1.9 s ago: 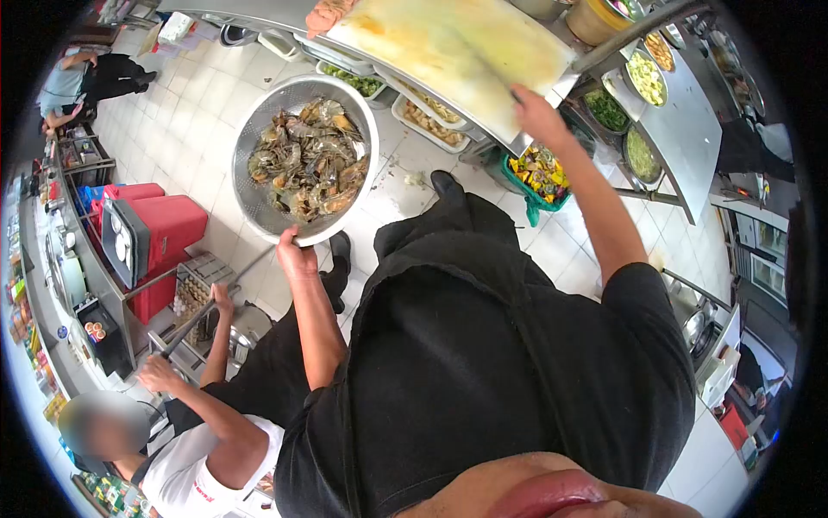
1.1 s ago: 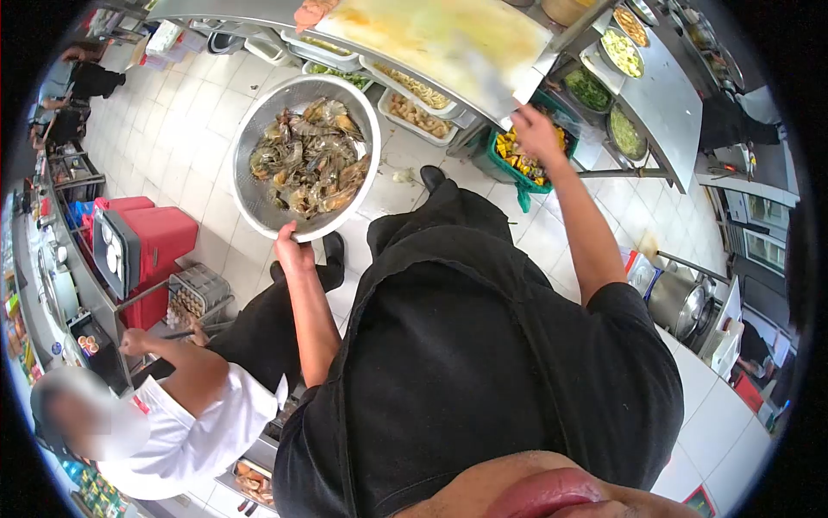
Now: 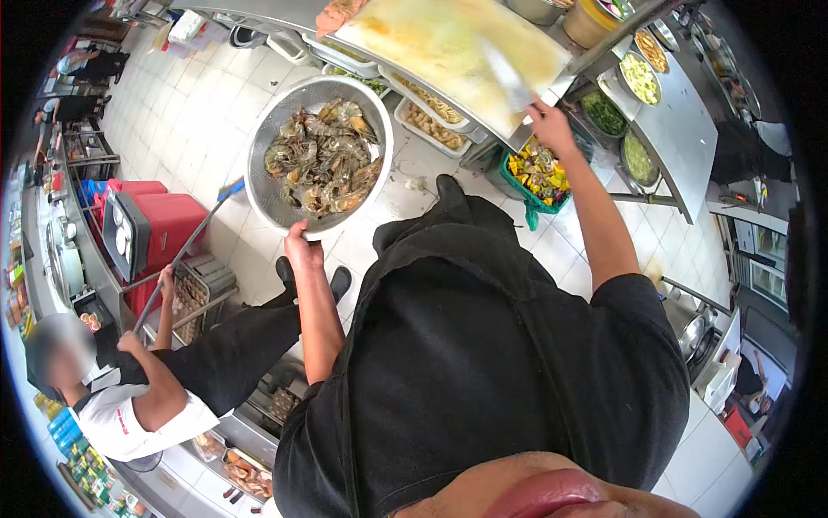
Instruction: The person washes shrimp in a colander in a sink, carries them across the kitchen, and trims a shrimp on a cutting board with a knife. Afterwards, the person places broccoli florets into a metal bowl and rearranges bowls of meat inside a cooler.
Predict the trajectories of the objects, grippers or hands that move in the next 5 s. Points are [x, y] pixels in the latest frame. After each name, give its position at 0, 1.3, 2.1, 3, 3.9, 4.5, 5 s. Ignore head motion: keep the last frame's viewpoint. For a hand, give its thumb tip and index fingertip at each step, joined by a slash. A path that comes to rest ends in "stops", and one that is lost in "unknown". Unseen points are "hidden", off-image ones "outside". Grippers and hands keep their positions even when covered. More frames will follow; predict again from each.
steel colander of shrimp: [320, 157] [309, 167] [313, 174] [315, 175] [314, 159] [311, 165] [318, 151]
black-handled chef's knife: [510, 78] [433, 62] [392, 74] [407, 67] [532, 55] [516, 54] [507, 52]
left hand: [303, 221]/[303, 215] [301, 231]/[298, 222] [302, 238]/[303, 232] [305, 237]/[304, 231] [297, 223]/[294, 211] [295, 227]/[293, 216] [301, 213]/[301, 203]
right hand: [526, 110]/[529, 97] [462, 81]/[459, 65] [434, 80]/[430, 63] [437, 78]/[433, 63] [543, 85]/[547, 79] [527, 86]/[530, 79] [530, 90]/[527, 71]

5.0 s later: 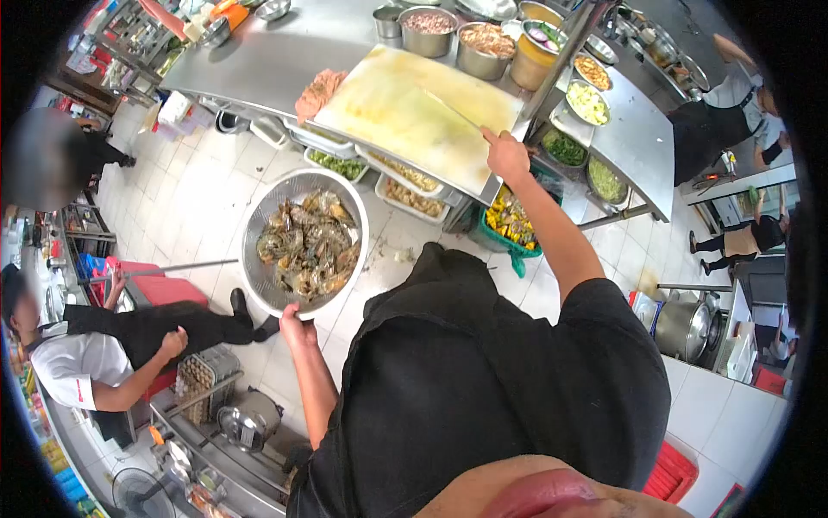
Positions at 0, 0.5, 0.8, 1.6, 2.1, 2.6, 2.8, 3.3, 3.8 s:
steel colander of shrimp: [305, 242] [323, 229] [325, 234] [343, 352] [357, 418] [371, 486] [377, 507] outside outside
black-handled chef's knife: [463, 118] [471, 149] [471, 149] [471, 149] [471, 149] [471, 149] hidden hidden hidden
pink cloth: [320, 93] [320, 93] [320, 93] [309, 126] [304, 145] [306, 116] [306, 116] hidden hidden
left hand: [297, 304]/[296, 294] [308, 297]/[304, 290] [316, 304]/[309, 294] [381, 411]/[373, 407] [399, 443]/[390, 437] [416, 486]/[409, 483] [423, 500]/[418, 498] outside outside
right hand: [491, 149]/[485, 131] [406, 209]/[407, 194] [401, 203]/[398, 200] [275, 178]/[272, 175] [294, 154]/[284, 122] [387, 270]/[378, 260] [376, 285]/[369, 277] [305, 403]/[301, 399] [322, 441]/[320, 438]

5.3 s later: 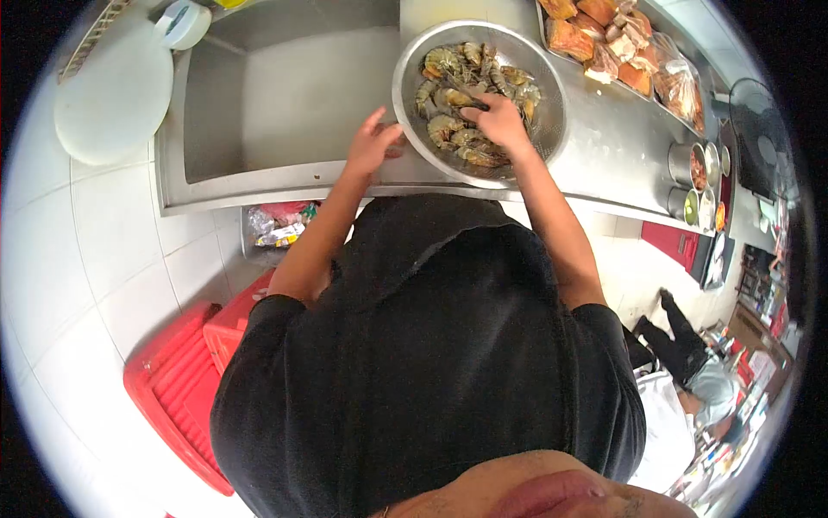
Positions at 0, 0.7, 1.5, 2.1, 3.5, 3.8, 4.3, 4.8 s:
single raw shrimp: [461, 101] [484, 105] [400, 76] [334, 96] [320, 92] [330, 102] [341, 104] [342, 109]
left hand: [398, 126]/[385, 111] [447, 99]/[450, 69] [390, 83]/[385, 65] [322, 108]/[313, 93] [309, 103]/[301, 90] [319, 113]/[312, 100] [330, 113]/[323, 100] [333, 116]/[325, 104]
right hand: [465, 111]/[472, 98] [512, 129]/[516, 120] [511, 51]/[517, 36] unknown

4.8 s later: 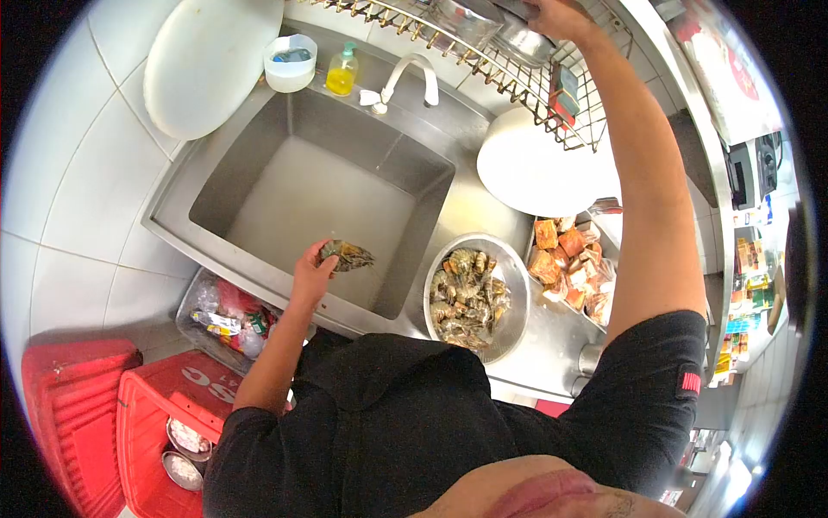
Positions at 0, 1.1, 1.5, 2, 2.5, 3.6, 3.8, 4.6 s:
small steel bowl: [527, 39] [527, 39] [527, 39] [512, 25] [509, 23] [583, 28] [562, 66] outside
right hand: [536, 21]/[525, 4] [523, 37]/[525, 10] [553, 11]/outside [519, 48]/[535, 12] [518, 49]/[529, 24] [606, 72]/[624, 41] [596, 107]/[606, 64] [551, 7]/outside

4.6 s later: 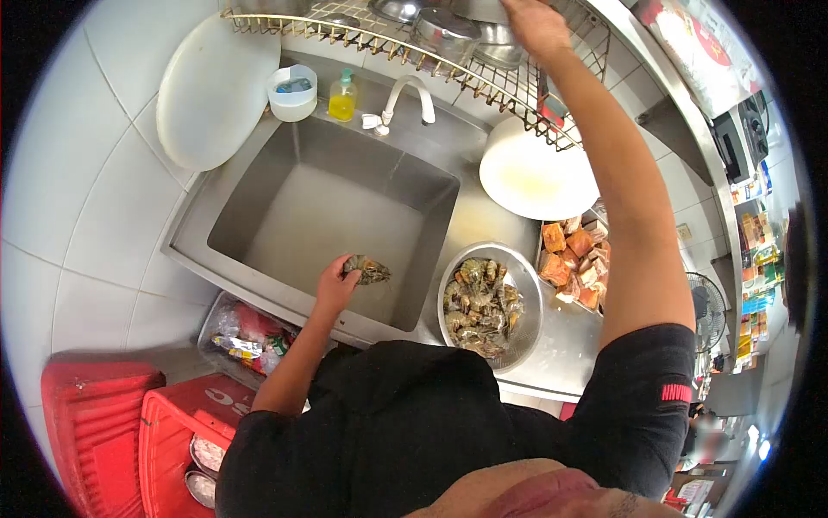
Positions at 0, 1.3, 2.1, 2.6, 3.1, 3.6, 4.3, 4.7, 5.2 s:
single raw shrimp: [366, 269] [465, 271] [554, 435] [568, 466] [565, 484] [559, 508] outside stops
small steel bowl: [485, 8] [551, 386] [527, 508] outside outside outside outside outside outside
left hand: [355, 273]/[351, 257] [455, 265]/[461, 249] [559, 430]/[565, 424] [573, 462]/[577, 460] [570, 481]/[573, 481] [565, 505]/[566, 506] outside stops
right hand: [529, 15]/outside [553, 414]/[541, 409] [498, 512]/[491, 507] outside outside outside outside outside outside

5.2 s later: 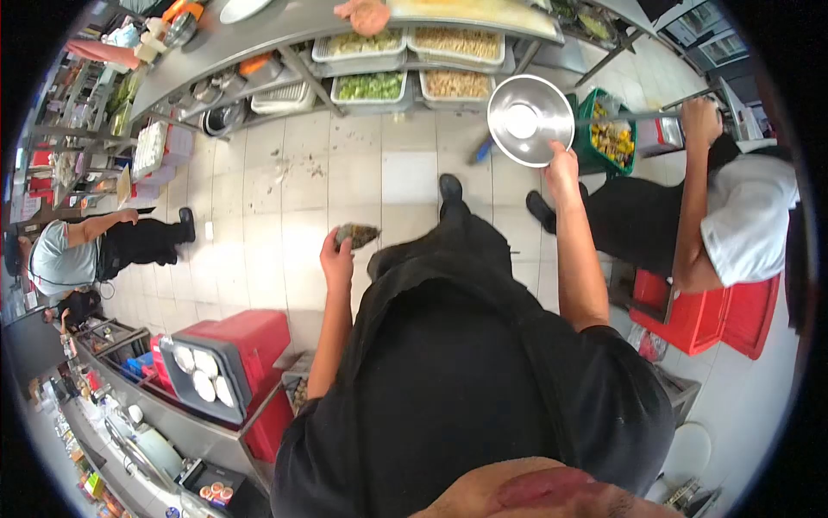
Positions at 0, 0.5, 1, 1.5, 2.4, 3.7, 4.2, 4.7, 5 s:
black-handled chef's knife: [519, 5] [519, 5] [516, 7] [547, 31] [538, 56] outside outside [511, 11] [503, 18]
single raw shrimp: [356, 236] [377, 112] [381, 53] [442, 19] [471, 29] [484, 43] [480, 43] [461, 46] [449, 42]
small steel bowl: [530, 120] outside outside stops
left hand: [347, 242]/[338, 230] [364, 115]/[353, 107] [374, 49]/[365, 44] [426, 12]/[419, 10] [466, 27]/[453, 23] [478, 46]/[465, 45] [475, 46]/[462, 45] [455, 46]/[442, 44] [442, 45]/[431, 43]
right hand: [550, 138]/[543, 134] [463, 13]/[461, 23] [550, 38]/[548, 28] [548, 74]/[550, 77] [559, 96]/[555, 94] [517, 29]/[515, 9] [517, 34]/[513, 16] [541, 69]/[535, 46] [533, 70]/[527, 49]

